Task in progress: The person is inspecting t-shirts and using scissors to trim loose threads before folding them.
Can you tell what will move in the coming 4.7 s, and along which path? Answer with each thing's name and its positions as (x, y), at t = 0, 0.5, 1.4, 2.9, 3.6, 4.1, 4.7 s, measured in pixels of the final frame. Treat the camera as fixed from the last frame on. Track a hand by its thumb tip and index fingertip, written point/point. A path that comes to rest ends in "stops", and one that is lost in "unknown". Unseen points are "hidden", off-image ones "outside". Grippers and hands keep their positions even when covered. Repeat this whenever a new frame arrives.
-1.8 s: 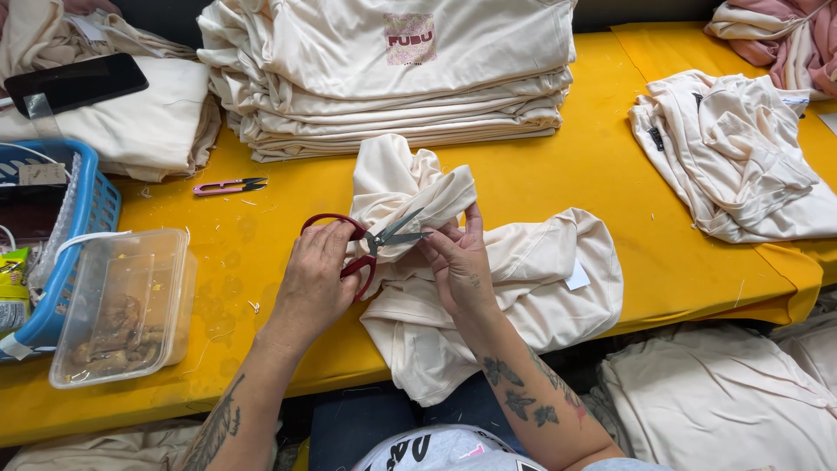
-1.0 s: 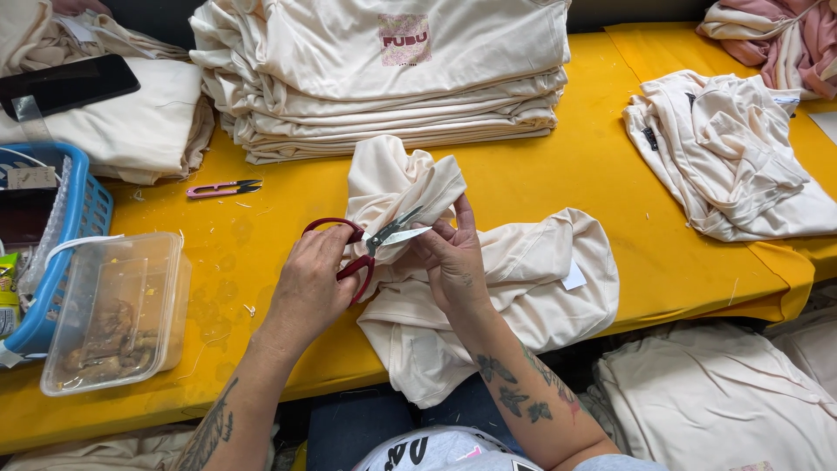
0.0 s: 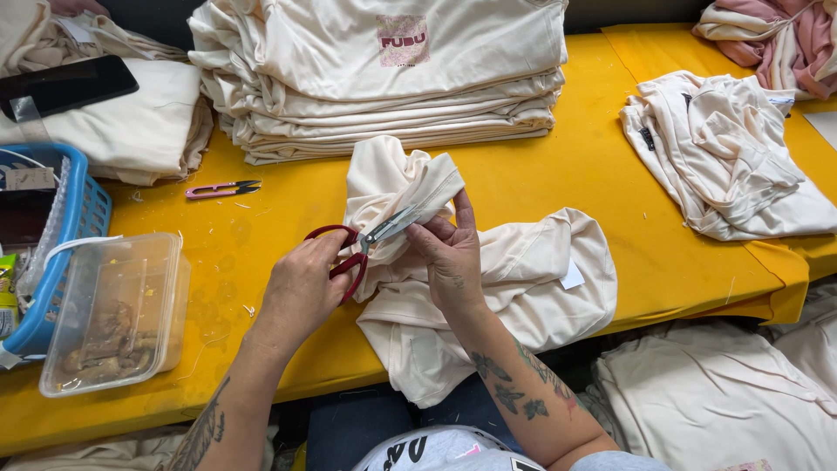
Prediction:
right hand: (410, 230)/(455, 186) (415, 225)/(437, 196) (410, 228)/(419, 210) (399, 238)/(405, 217) (408, 228)/(412, 207) (403, 231)/(410, 206) (396, 235)/(403, 210)

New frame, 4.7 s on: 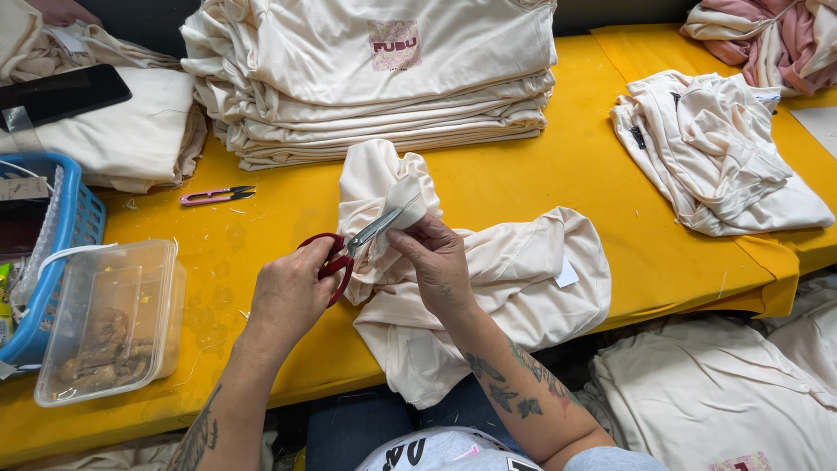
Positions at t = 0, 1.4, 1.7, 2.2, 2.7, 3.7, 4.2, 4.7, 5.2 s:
right hand: (391, 236)/(397, 212) (381, 226)/(386, 203) (380, 225)/(384, 202) (374, 229)/(380, 205) (374, 235)/(385, 203) (366, 247)/(383, 203) (368, 251)/(384, 206) (360, 262)/(380, 207) (361, 264)/(378, 209)

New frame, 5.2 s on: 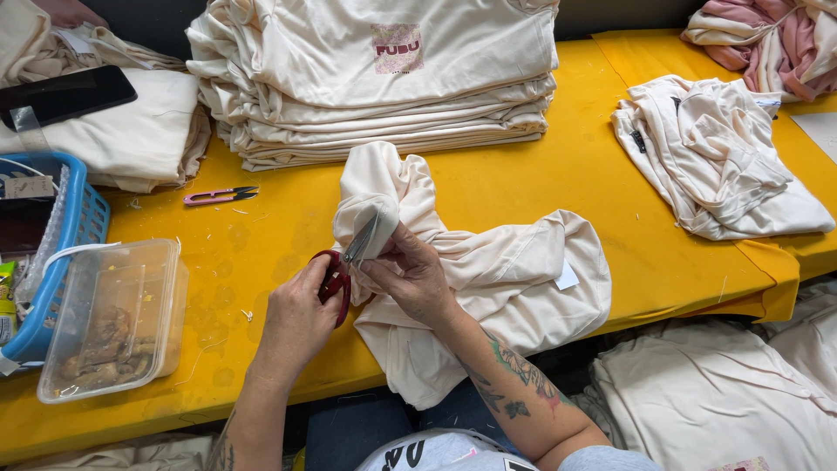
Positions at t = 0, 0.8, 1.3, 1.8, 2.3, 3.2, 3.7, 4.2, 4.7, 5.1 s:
red-handled scissors: (344, 260) (343, 263) (342, 263) (343, 262) (336, 268) (415, 329) (419, 346) (316, 234) (317, 241) (328, 252)
cream FUBU t-shirt: (472, 272) (472, 275) (472, 275) (470, 276) (470, 276) (458, 287) (451, 318) (431, 283) (470, 268) (479, 268)
left hand: (339, 287)/(334, 259) (340, 287)/(334, 257) (340, 287)/(332, 255) (340, 286)/(335, 254) (339, 291)/(335, 259) (386, 328)/(394, 316) (401, 321)/(405, 323) (315, 253)/(308, 236) (320, 265)/(309, 245) (328, 272)/(315, 252)
right hand: (361, 267)/(379, 212) (356, 278)/(379, 212) (355, 279)/(380, 210) (353, 280)/(378, 211) (352, 286)/(387, 206) (462, 275)/(461, 264) (400, 285)/(413, 284) (426, 177)/(418, 166) (389, 195)/(387, 186) (393, 185)/(380, 186)

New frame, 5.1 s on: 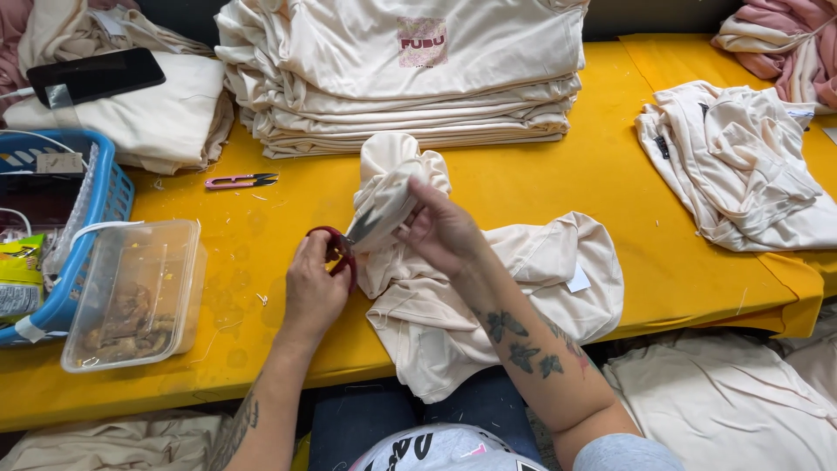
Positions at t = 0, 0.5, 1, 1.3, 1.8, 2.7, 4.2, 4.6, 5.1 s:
red-handled scissors: (347, 243) (343, 235) (343, 248) (343, 246) (341, 247) (342, 244) (337, 252) stops
left hand: (346, 264)/(335, 243) (342, 258)/(335, 233) (329, 279)/(327, 244) (332, 278)/(328, 242) (327, 276)/(327, 242) (332, 275)/(326, 237) (330, 288)/(321, 250) (329, 291)/(324, 255) (329, 290)/(324, 262)
right hand: (416, 180)/(403, 181) (389, 212)/(428, 169) (387, 213)/(383, 194) (381, 219)/(380, 200) (378, 219)/(378, 203) (377, 218)/(379, 202) (368, 224)/(368, 202) (361, 229)/(362, 205) (374, 215)/(369, 200)

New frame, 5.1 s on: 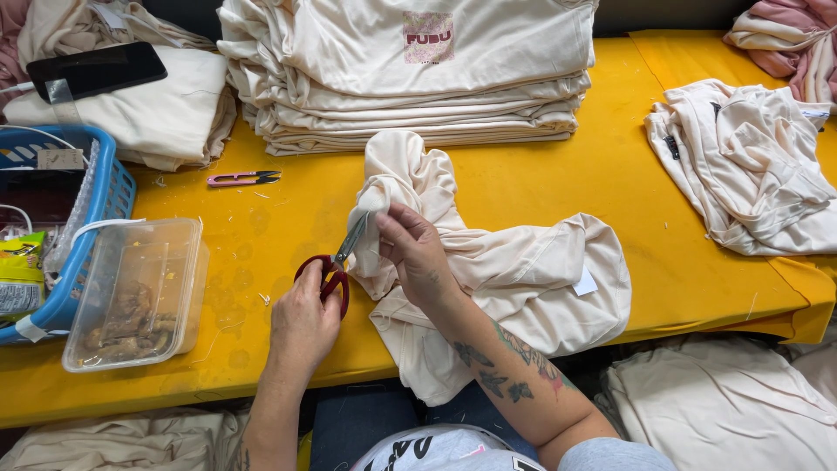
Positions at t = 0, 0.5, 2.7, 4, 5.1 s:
red-handled scissors: (337, 262) (336, 263) (274, 240) stops
cream FUBU t-shirt: (485, 276) (485, 276) (475, 273) (551, 273) (552, 63)
left hand: (330, 293)/(325, 263) (329, 298)/(323, 260) (347, 220)/(348, 208) (213, 270)/(256, 261) outside
right hand: (376, 217)/(371, 201) (363, 231)/(365, 210) unknown

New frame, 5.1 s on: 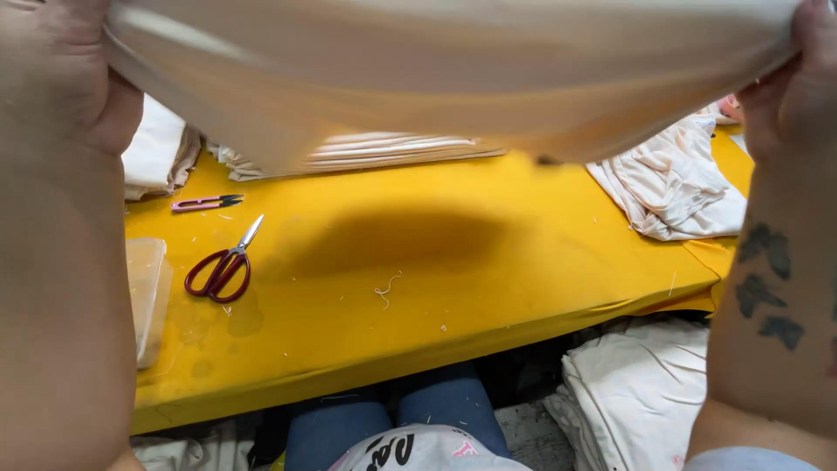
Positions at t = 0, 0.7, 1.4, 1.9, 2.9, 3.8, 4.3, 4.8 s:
cream FUBU t-shirt: (451, 72) (435, 245) (432, 255) (436, 254) (419, 261) stops
pink thread snips: (207, 203) (207, 203) (207, 203) (207, 203) hidden (396, 190) (405, 196) (404, 196)
left hand: outside (397, 345)/(399, 333) (407, 230)/(408, 225) (388, 211)/(389, 204) (355, 199)/(361, 184) (397, 213)/(399, 196) (401, 215)/(406, 201) (404, 213)/(410, 199)
right hand: (793, 11)/outside (604, 280)/(631, 304) (462, 173)/(492, 153) (495, 159)/(493, 165) (424, 192)/(418, 199) stops

